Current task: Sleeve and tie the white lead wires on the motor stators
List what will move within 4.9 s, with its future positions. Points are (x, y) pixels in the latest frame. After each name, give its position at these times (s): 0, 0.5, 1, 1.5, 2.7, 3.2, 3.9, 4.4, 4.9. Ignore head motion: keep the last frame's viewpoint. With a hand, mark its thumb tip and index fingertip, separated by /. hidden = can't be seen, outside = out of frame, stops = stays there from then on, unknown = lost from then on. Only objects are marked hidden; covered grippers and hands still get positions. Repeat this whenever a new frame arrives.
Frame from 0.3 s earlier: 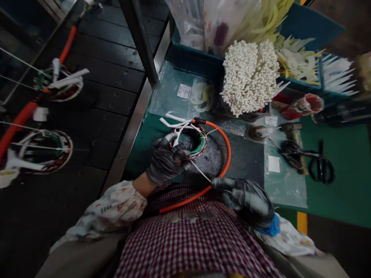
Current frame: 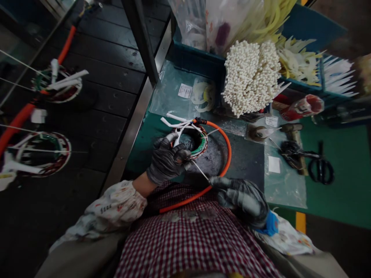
motor stator with orange cable: (191, 141) (191, 141) (189, 144) (190, 142) (188, 140) (188, 141) (192, 162) (200, 161) (216, 154)
left hand: (189, 159)/(186, 154) (190, 159)/(186, 154) (190, 160)/(188, 153) (191, 158)/(189, 151) (166, 164)/(162, 142) (184, 135)/(183, 122) (184, 173)/(185, 154) (195, 168)/(203, 150) (228, 144)/(224, 135)
right hand: (222, 190)/(203, 185) (209, 193)/(196, 182) (190, 144)/(188, 144) (196, 152)/(194, 150) (261, 138)/(260, 137) (262, 139)/(263, 138) (201, 186)/(201, 177) (210, 183)/(207, 177) (226, 169)/(229, 176)

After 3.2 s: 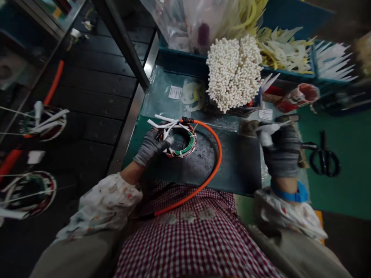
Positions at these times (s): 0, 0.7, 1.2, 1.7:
motor stator with orange cable: (180, 140) (183, 160) (190, 158) (206, 151)
left hand: (174, 134)/(174, 122) (175, 171)/(173, 152) (184, 165)/(189, 147) (215, 139)/(214, 132)
right hand: (254, 132)/(255, 132) (192, 183)/(192, 174) (201, 179)/(198, 174) (216, 164)/(221, 172)

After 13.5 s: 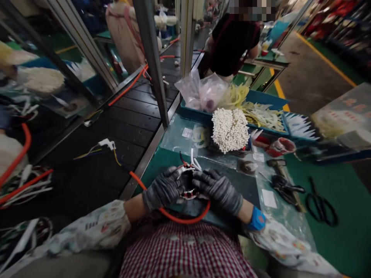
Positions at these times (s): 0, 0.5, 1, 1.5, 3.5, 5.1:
left hand: (184, 197)/(187, 185) (186, 188)/(190, 183) unknown

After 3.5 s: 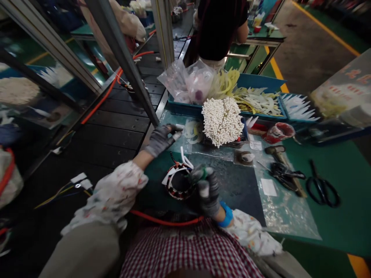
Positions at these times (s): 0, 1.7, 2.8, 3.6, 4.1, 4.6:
left hand: (179, 135)/(181, 135) (182, 200)/(188, 198) (182, 203)/(187, 202) (174, 205)/(183, 204) (179, 206)/(185, 205) (179, 194)/(187, 187)
right hand: (198, 183)/(189, 173) (215, 169)/(207, 173) (207, 181)/(203, 179) (201, 185)/(199, 185) (202, 185)/(203, 184) (221, 164)/(210, 172)

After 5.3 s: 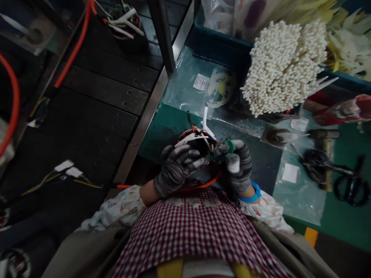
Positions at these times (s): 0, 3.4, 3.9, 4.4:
motor stator with orange cable: (195, 150) (210, 162) stops
left hand: (191, 165)/(200, 161) (212, 177)/(213, 155) (211, 178)/(213, 158) (210, 177)/(211, 158)

